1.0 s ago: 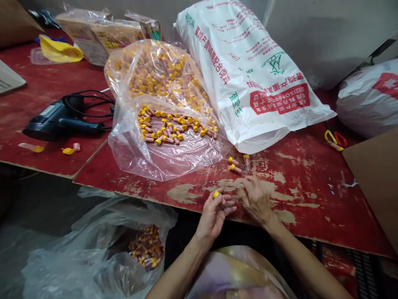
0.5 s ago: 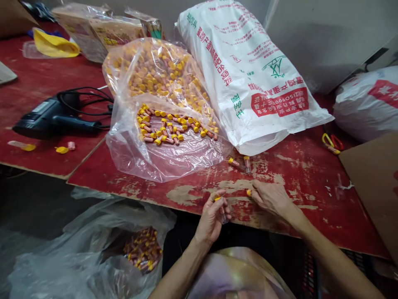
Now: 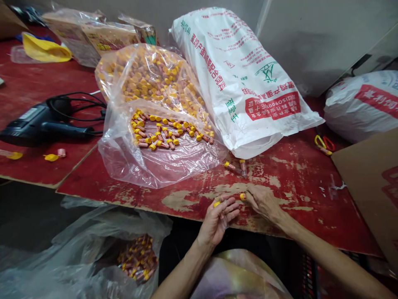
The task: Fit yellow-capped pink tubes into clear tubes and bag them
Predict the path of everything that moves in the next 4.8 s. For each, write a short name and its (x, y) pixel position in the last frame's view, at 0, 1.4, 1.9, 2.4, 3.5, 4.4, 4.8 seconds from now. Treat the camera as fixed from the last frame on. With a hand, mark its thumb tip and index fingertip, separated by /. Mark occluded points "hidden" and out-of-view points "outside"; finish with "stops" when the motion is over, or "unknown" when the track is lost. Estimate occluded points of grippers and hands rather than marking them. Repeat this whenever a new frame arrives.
yellow-capped pink tube in clear tube: (220, 209) (218, 209) (130, 244) hidden hidden hidden hidden
yellow-capped pink tube in clear tube: (244, 197) (227, 217) (141, 247) hidden hidden hidden hidden
yellow-capped pink tube in clear tube: (231, 166) (235, 196) (148, 232) hidden hidden hidden hidden
yellow-capped pink tube in clear tube: (243, 165) (243, 165) (231, 156) (250, 187) (228, 209) (232, 210) (219, 205)
yellow-capped pink tube in clear tube: hidden hidden hidden hidden hidden (240, 186) (226, 209)
left hand: (229, 201)/(227, 196) (226, 202)/(225, 196) (149, 228)/(147, 222) unknown
right hand: (246, 194)/(245, 199) (240, 197)/(236, 197) (233, 162)/(235, 158) (248, 182)/(253, 187) (243, 159)/(245, 155) (242, 185)/(242, 188) (238, 170)/(233, 164)

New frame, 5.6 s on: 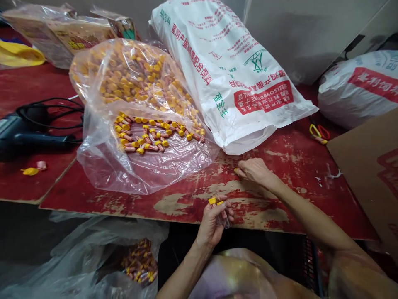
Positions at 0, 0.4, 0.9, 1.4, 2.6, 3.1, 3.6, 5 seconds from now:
yellow-capped pink tube in clear tube: (216, 208) (219, 203) (219, 204) (218, 205) (210, 220) (120, 280) hidden hidden
yellow-capped pink tube in clear tube: (224, 212) (227, 205) (224, 201) (225, 202) (216, 213) (127, 269) hidden hidden
left hand: (228, 204)/(225, 199) (231, 197)/(227, 191) (224, 198)/(221, 191) (225, 200)/(228, 195) (216, 212)/(219, 204) (122, 265)/(126, 254) (97, 259)/(98, 255) (154, 168)/(152, 167)
right hand: (236, 169)/(243, 172) (232, 166)/(236, 168) (282, 150)/(279, 149) (306, 140)/(311, 146) unknown

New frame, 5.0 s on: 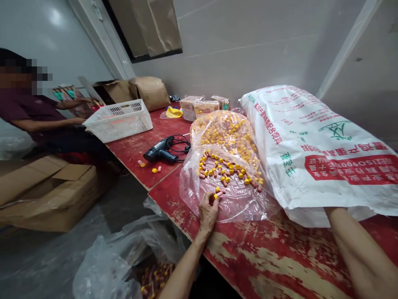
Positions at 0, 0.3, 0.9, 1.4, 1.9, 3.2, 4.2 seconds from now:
yellow-capped pink tube: (218, 194) (216, 195) (270, 253) (277, 272) (281, 264) (271, 232) (271, 232)
yellow-capped pink tube: hidden hidden hidden hidden hidden (244, 220) (271, 275)
left hand: (219, 197)/(217, 195) (215, 197)/(212, 194) (269, 259)/(262, 245) (270, 273)/(272, 259) (272, 274)/(274, 255) (236, 220)/(232, 213) (268, 273)/(278, 270)

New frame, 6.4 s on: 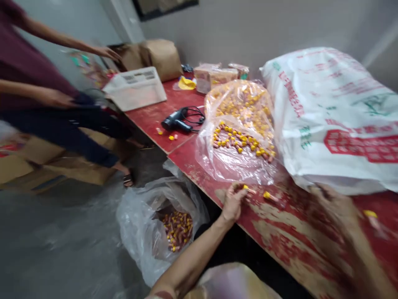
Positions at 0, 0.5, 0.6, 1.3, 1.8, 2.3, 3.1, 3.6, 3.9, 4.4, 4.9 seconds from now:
yellow-capped pink tube: (249, 189) (272, 210) (270, 208) (271, 209) (274, 205) stops
yellow-capped pink tube: hidden hidden hidden hidden hidden hidden (276, 206) (276, 213) (279, 220) (299, 227) (291, 207)
clear plastic tube: hidden hidden hidden hidden hidden hidden (290, 214) (295, 216) (287, 223) hidden hidden
left hand: (251, 191)/(247, 188) (267, 209)/(271, 208) (267, 211)/(272, 208) (236, 157)/(238, 156) (242, 148)/(240, 146) (239, 154)/(240, 151) (279, 208)/(274, 206) (275, 211)/(273, 208) (275, 215)/(279, 212) (279, 210)/(286, 209) (258, 153)/(260, 152)

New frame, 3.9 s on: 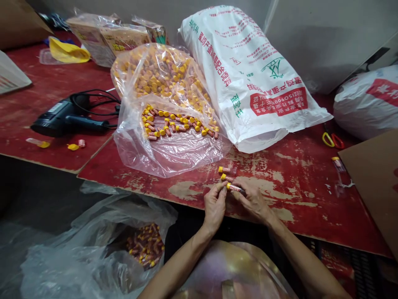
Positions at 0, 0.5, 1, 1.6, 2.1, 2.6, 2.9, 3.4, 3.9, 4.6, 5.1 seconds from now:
yellow-capped pink tube: (233, 188) (248, 184) (240, 172) (243, 169) stops
yellow-capped pink tube: hidden hidden hidden hidden (199, 151) (205, 172) (225, 176) (234, 187) (240, 190) (249, 170) (250, 166)
clear plastic tube: hidden hidden hidden hidden hidden hidden (253, 169) (240, 187) (244, 184) (249, 180) (251, 176)
left hand: (228, 187)/(230, 183) (230, 181)/(235, 177) (202, 133)/(203, 132) (204, 135)/(204, 134) (197, 154)/(198, 152) (205, 175)/(201, 171) (222, 179)/(218, 175) (230, 187)/(229, 185) (240, 196)/(248, 194) (206, 133)/(210, 132) (209, 137)/(212, 134)
right hand: (234, 192)/(230, 186) (247, 184)/(249, 187) (249, 172)/(244, 165) (240, 135)/(232, 133) unknown

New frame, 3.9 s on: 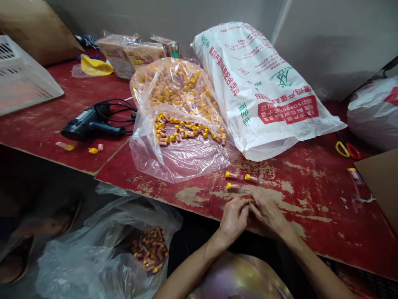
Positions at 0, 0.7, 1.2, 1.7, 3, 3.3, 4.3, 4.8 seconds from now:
yellow-capped pink tube: (248, 199) (257, 179) (258, 174) (258, 174) hidden hidden hidden hidden
yellow-capped pink tube: hidden hidden hidden hidden (257, 201) (252, 190) (252, 181) (252, 181)
yellow-capped pink tube: hidden hidden hidden (220, 146) (220, 146) (219, 147) (215, 166) (208, 170)
clear plastic tube: (251, 192) (256, 188) (259, 184) hidden hidden hidden hidden hidden
left hand: (247, 205)/(256, 203) (214, 139)/(218, 138) (217, 143)/(220, 140) unknown
right hand: (251, 201)/(249, 203) (265, 174)/(262, 168) (271, 138)/(269, 136) (263, 171)/(257, 166) (258, 199)/(257, 202) (256, 189)/(253, 191) unknown

